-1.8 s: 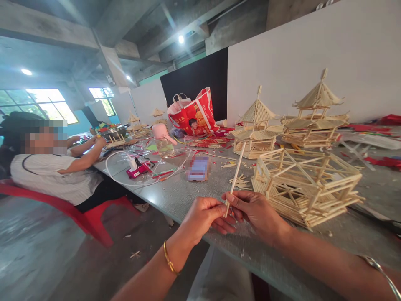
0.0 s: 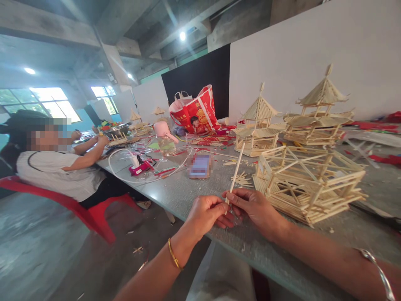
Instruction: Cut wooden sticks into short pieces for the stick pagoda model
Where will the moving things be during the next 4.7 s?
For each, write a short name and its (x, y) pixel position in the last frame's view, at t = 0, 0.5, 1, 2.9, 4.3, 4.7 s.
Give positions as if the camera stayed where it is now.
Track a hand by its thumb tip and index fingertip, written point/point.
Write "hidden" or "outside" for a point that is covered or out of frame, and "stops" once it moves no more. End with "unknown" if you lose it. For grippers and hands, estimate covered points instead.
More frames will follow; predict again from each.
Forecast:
thin wooden stick: (236, 176) (234, 177) (235, 178) hidden (242, 165) (240, 164)

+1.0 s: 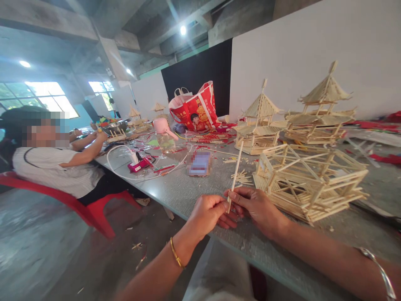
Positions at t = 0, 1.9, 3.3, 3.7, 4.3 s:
thin wooden stick: (236, 176) hidden (243, 162) (241, 161) (238, 159)

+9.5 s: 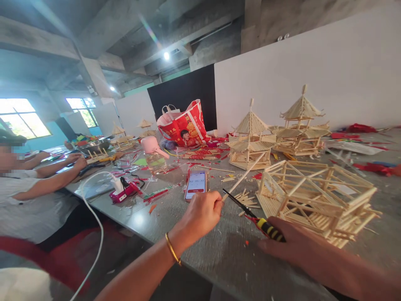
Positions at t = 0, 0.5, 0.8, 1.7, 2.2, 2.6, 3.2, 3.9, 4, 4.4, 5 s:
thin wooden stick: (240, 180) (237, 178) (234, 180) (229, 183) (230, 181) (229, 178) (229, 183) (227, 179) (226, 176) (212, 187) (224, 186)
yellow and black cutting pliers: (260, 223) (250, 216) (247, 216) (248, 218) (250, 216) (249, 213) (248, 216) (249, 215) (246, 214) (245, 210) (260, 222)
left hand: (220, 202)/(221, 210) (207, 201)/(214, 203) (207, 197)/(209, 201) (213, 200)/(213, 208) (215, 199)/(216, 206) (213, 196)/(212, 204) (212, 196)/(210, 203) (210, 195)/(208, 203) (210, 193)/(209, 201) (212, 191)/(213, 199) (215, 193)/(214, 196)
right hand: (261, 237)/(266, 240) (258, 232)/(254, 232) (255, 233)/(252, 233) (258, 239)/(255, 234) (258, 236)/(257, 234) (256, 233)/(253, 235) (258, 236)/(262, 241) (254, 236)/(255, 238) (252, 233)/(248, 237) (249, 226)/(241, 230) (265, 246)/(262, 250)

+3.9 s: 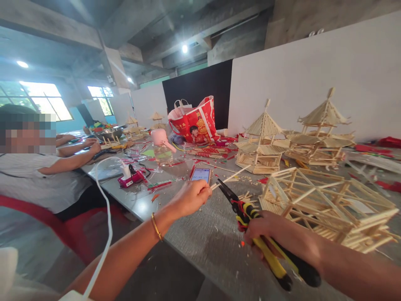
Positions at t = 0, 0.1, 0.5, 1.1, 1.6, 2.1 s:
thin wooden stick: (230, 177) (229, 175) (214, 183) (226, 183) (222, 184) (226, 185)
yellow and black cutting pliers: (247, 215) (245, 213) (243, 210) (257, 223) (258, 220) (258, 216)
left hand: (211, 191)/(208, 198) (211, 188)/(210, 196) (214, 187)/(214, 195) (216, 189)/(215, 192) (214, 188)/(215, 193) (226, 186)/(227, 191)
right hand: (249, 236)/(249, 238) (247, 232)/(243, 235) (245, 225)/(237, 228) (258, 247)/(256, 250) (259, 242)/(255, 247) (259, 237)/(256, 243)

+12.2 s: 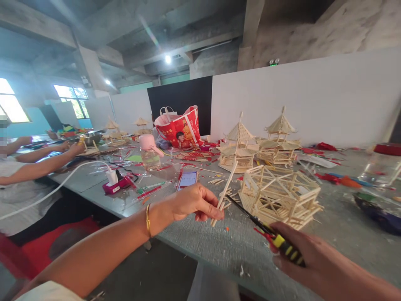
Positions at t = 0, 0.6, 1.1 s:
yellow and black cutting pliers: (276, 239) (262, 237) (258, 233)
left hand: (224, 218)/(219, 220) (220, 222)/(214, 223) (217, 220)/(210, 219)
right hand: (277, 252)/(266, 229) (265, 250)/(255, 223) (265, 246)/(253, 222)

